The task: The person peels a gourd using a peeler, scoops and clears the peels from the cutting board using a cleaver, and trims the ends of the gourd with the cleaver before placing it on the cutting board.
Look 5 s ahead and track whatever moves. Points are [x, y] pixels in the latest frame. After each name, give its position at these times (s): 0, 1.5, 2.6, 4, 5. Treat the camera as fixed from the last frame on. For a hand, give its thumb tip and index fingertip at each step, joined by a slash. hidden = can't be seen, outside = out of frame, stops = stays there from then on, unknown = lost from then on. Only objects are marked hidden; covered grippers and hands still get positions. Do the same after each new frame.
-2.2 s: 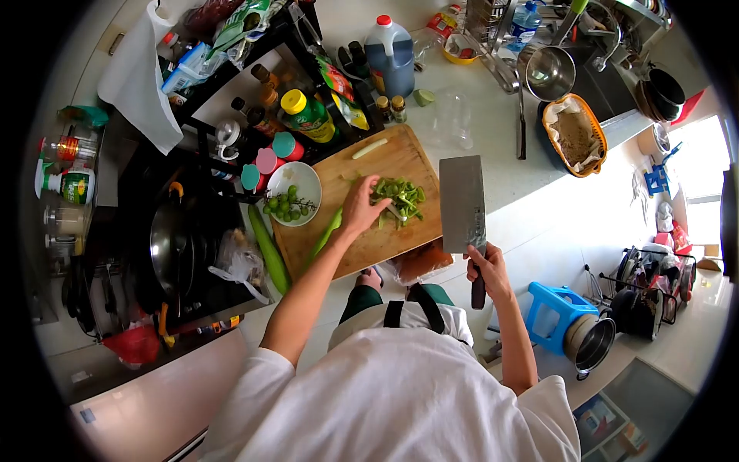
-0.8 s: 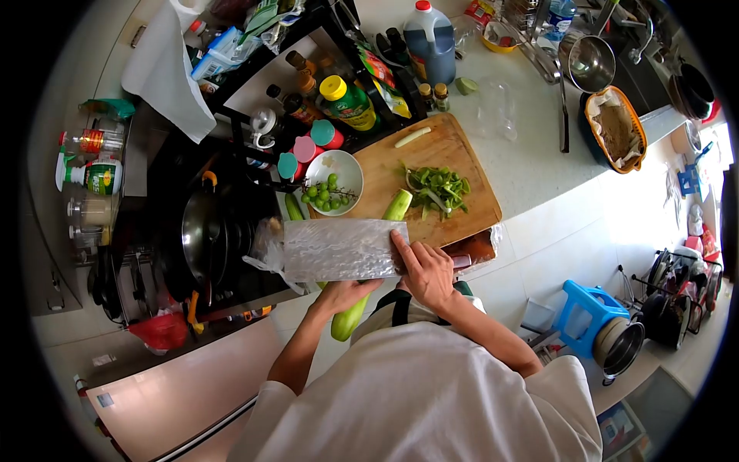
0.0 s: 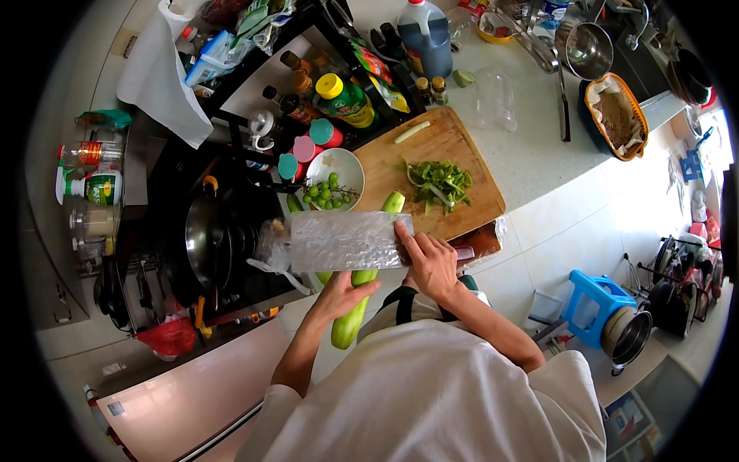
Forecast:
steel cleaver: [356, 241] [348, 264] [355, 272] [440, 218] [445, 219]
peeled pale green gourd: [365, 273] [360, 267] [372, 271] [363, 241] [365, 234]
left hand: [377, 284]/[374, 267] [340, 255]/[365, 251] [357, 243]/[386, 244] [371, 244]/[357, 226] [449, 210]/[463, 192]
right hand: [412, 252]/[399, 222] [408, 270]/[391, 245] [411, 274]/[400, 253] [483, 238]/[480, 223] [474, 227]/[472, 216]

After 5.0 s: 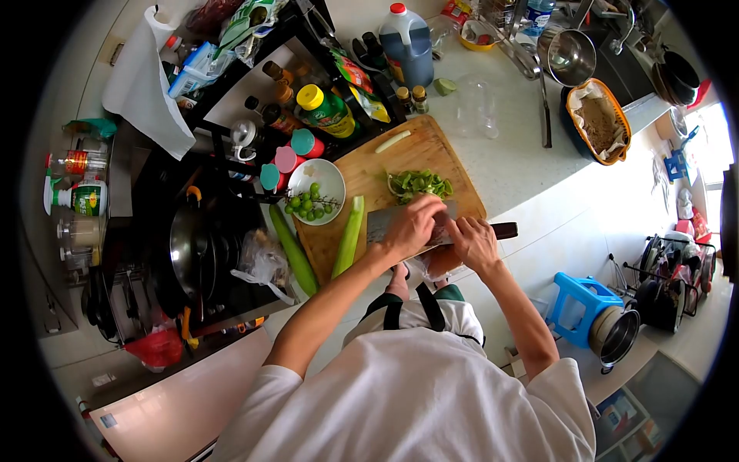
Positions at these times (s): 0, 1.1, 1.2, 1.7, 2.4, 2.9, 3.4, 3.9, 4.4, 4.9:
steel cleaver: [425, 229] [471, 228] [479, 229] [471, 223] [463, 196] [465, 184] [461, 180] [451, 192] [458, 221] [477, 247]
white peeler: [398, 191] [398, 191] [398, 191] [402, 198] [363, 170] [400, 148] [399, 155] stops
pile of green gourd peels: [420, 185] [420, 185] [420, 185] [420, 185] [420, 185] [420, 185] [420, 185] [418, 192] [437, 233] [448, 249]
left hand: [429, 219]/[443, 201] [419, 204]/[421, 203] [416, 205]/[419, 202] [400, 203]/[399, 192] [358, 186]/[351, 186] [387, 154]/[384, 149] [389, 200]/[378, 181] [396, 181]/[390, 169] [422, 220]/[421, 204] [433, 252]/[437, 231]
right hand: [454, 236]/[452, 225] [484, 265]/[485, 273] [487, 267]/[489, 278] [481, 261]/[484, 271] [485, 232]/[484, 228] [488, 209]/[488, 202] [489, 207]/[486, 200] [480, 208]/[476, 200] [496, 234]/[491, 226] [515, 261]/[509, 253]

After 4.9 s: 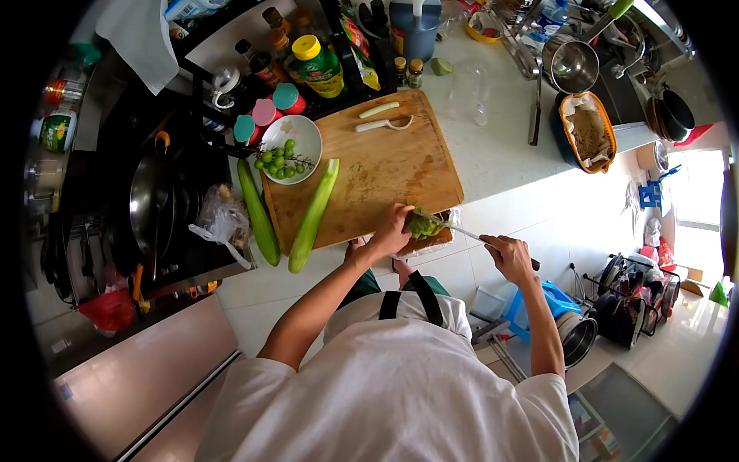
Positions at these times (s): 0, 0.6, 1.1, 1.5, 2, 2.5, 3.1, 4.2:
steel cleaver: [453, 228] [458, 244] [462, 241] [450, 213] [424, 181] [437, 187] [447, 196] [456, 198]
left hand: [404, 228]/[412, 206] [409, 249]/[418, 236] [427, 256]/[440, 244] [354, 239]/[352, 218] [336, 217]/[328, 200] [358, 167]/[358, 171] [355, 149]/[351, 151] [417, 231]/[415, 229]
right hand: [490, 247]/[484, 238] [498, 265]/[491, 256] [487, 270]/[491, 276] [475, 257]/[471, 237] [453, 223]/[452, 205] [463, 235]/[464, 222] [471, 243]/[471, 230] [474, 247]/[476, 235]

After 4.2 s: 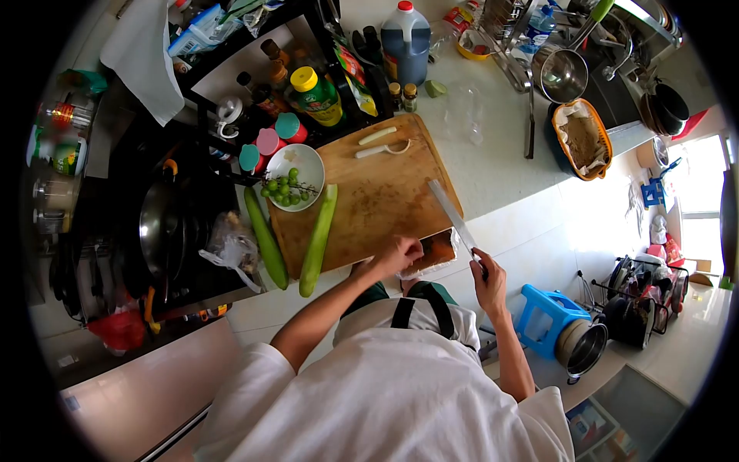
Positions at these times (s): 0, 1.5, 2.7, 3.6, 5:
steel cleaver: [454, 217] [457, 223] [429, 202] [457, 161] [448, 156]
peeled pale green gourd: [319, 239] [359, 223] [379, 146] stops
left hand: [419, 252]/[418, 249] [360, 235]/[349, 211] [278, 247]/[259, 237] [388, 170]/[382, 167] [424, 260]/[423, 249]
right hand: [474, 263]/[476, 252] [472, 265]/[479, 250] [457, 238]/[455, 221] [492, 178]/[486, 157] [439, 176]/[426, 152]

